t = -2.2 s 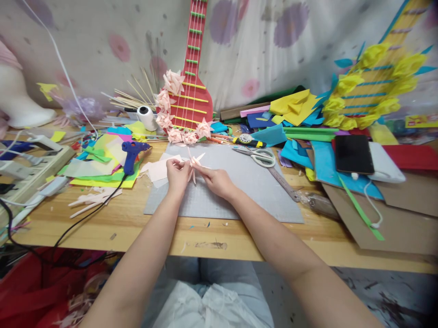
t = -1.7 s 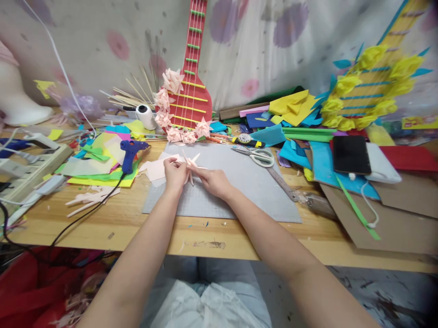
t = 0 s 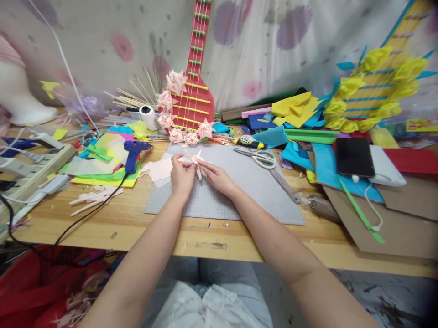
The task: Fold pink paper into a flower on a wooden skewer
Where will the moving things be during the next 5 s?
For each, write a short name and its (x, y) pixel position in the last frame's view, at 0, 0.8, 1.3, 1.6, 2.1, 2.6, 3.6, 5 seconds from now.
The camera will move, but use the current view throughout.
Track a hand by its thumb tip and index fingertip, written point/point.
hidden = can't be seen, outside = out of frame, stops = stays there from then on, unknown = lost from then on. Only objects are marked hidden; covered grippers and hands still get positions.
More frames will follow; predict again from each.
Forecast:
pink paper flower: (197, 160) (195, 160) (192, 160) (192, 159) (193, 161) (187, 159) (207, 162) (209, 162)
wooden skewer: (192, 162) (196, 165) (197, 169) (198, 169) (197, 169) (198, 168) (203, 166) (196, 183)
left hand: (194, 166)/(184, 155) (194, 164)/(181, 154) (188, 163)/(176, 154) (188, 163)/(176, 154) (190, 164)/(179, 155) (186, 161)/(174, 155) (197, 169)/(191, 156) (203, 171)/(198, 160)
right hand: (204, 168)/(196, 162) (202, 171)/(202, 165) (201, 175)/(206, 175) (204, 172)/(207, 173) (203, 173)/(207, 174) (206, 176)/(209, 175) (214, 167)/(213, 167) (206, 173)/(200, 170)

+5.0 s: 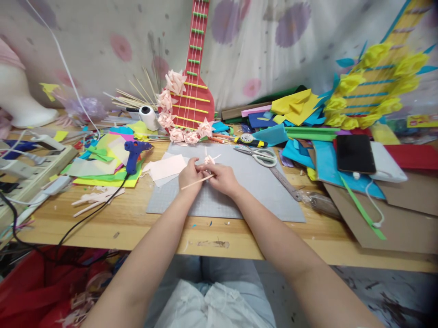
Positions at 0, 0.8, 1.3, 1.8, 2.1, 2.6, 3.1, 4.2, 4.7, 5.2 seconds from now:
wooden skewer: (197, 182) (209, 165) (207, 167) (207, 169) (212, 165) (213, 165) (210, 166) (208, 175) (202, 179) (200, 180)
left hand: (204, 170)/(199, 160) (206, 174)/(205, 156) (204, 170)/(203, 155) (204, 169)/(206, 156) (205, 169)/(206, 160) (204, 169)/(207, 161) (204, 169)/(208, 158) (197, 166)/(196, 152) (200, 166)/(199, 154) (199, 167)/(200, 154)

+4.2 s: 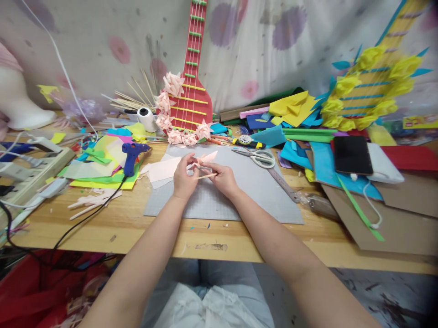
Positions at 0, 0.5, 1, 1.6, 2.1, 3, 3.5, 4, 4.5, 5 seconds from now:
pink paper flower: (205, 161) (203, 165) (204, 164) (203, 166) stops
wooden skewer: (206, 177) (200, 181) (198, 182) (205, 170) (206, 168) (207, 168) (207, 168) (206, 167) (214, 156) (216, 155)
left hand: (194, 168)/(193, 154) (197, 168)/(196, 155) (197, 169)/(197, 156) (197, 172)/(200, 158) (197, 172)/(199, 159) (201, 173)/(200, 158) (201, 173)/(200, 160) stops
right hand: (203, 170)/(200, 164) (204, 169)/(200, 165) (205, 168)/(200, 166) (208, 170)/(205, 167) (207, 171)/(204, 173) (207, 171)/(205, 172) (204, 172)/(205, 173) (204, 171)/(205, 175) (208, 166)/(208, 171) (207, 165)/(208, 170)

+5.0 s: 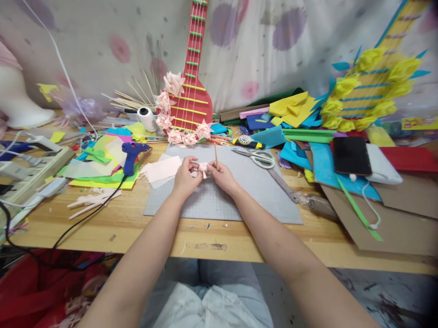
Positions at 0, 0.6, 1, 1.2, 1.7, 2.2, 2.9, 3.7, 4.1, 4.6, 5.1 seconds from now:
pink paper flower: (203, 169) (202, 168) (202, 164) (205, 161) (199, 158) (198, 156) (198, 158) (195, 161) stops
wooden skewer: (216, 155) (216, 156) (212, 165) (207, 173) (203, 185) (201, 189) (207, 182) (188, 167) stops
left hand: (201, 172)/(197, 161) (196, 172)/(195, 159) (194, 169)/(193, 159) (194, 164)/(193, 160) (198, 165)/(202, 163) (198, 165)/(201, 163) (200, 166)/(202, 165) (194, 161)/(191, 162) stops
right hand: (207, 165)/(208, 170) (211, 165)/(209, 164) (209, 167)/(209, 169) (212, 164)/(212, 167) (211, 167)/(206, 167) (207, 170)/(202, 169) (209, 168)/(204, 166) (200, 171)/(206, 171) (203, 171)/(207, 177) (206, 170)/(208, 182) (207, 171)/(208, 185)

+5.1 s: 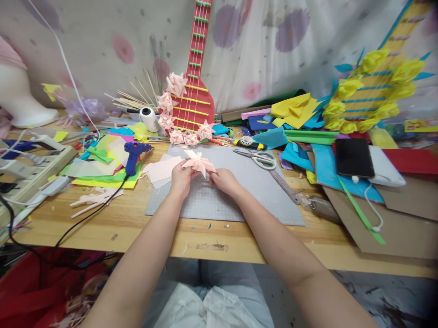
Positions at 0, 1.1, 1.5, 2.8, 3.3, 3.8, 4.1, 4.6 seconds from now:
right hand: (209, 171)/(210, 185) (204, 170)/(209, 161) (204, 172)/(209, 175) stops

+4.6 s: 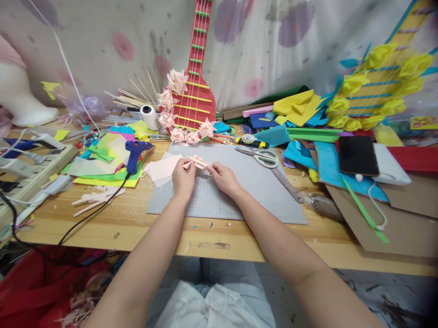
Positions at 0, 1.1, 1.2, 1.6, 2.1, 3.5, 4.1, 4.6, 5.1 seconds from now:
wooden skewer: (188, 164) (193, 167) (196, 166) (195, 167) (195, 168) (195, 159) (195, 160) (194, 160) (200, 169)
left hand: (193, 164)/(192, 163) (197, 165)/(195, 167) (197, 165)/(196, 166) (198, 166)/(196, 164) (198, 167)/(198, 164) (202, 164)/(202, 167) (204, 163)/(202, 167) (205, 162)/(202, 168) (206, 167)/(205, 167)
right hand: (208, 167)/(210, 174) (206, 169)/(210, 161) (208, 168)/(206, 159) (209, 169)/(201, 162) (210, 169)/(200, 165) (206, 166)/(207, 169) (206, 166)/(205, 168) (207, 165)/(205, 169) (210, 164)/(209, 169)

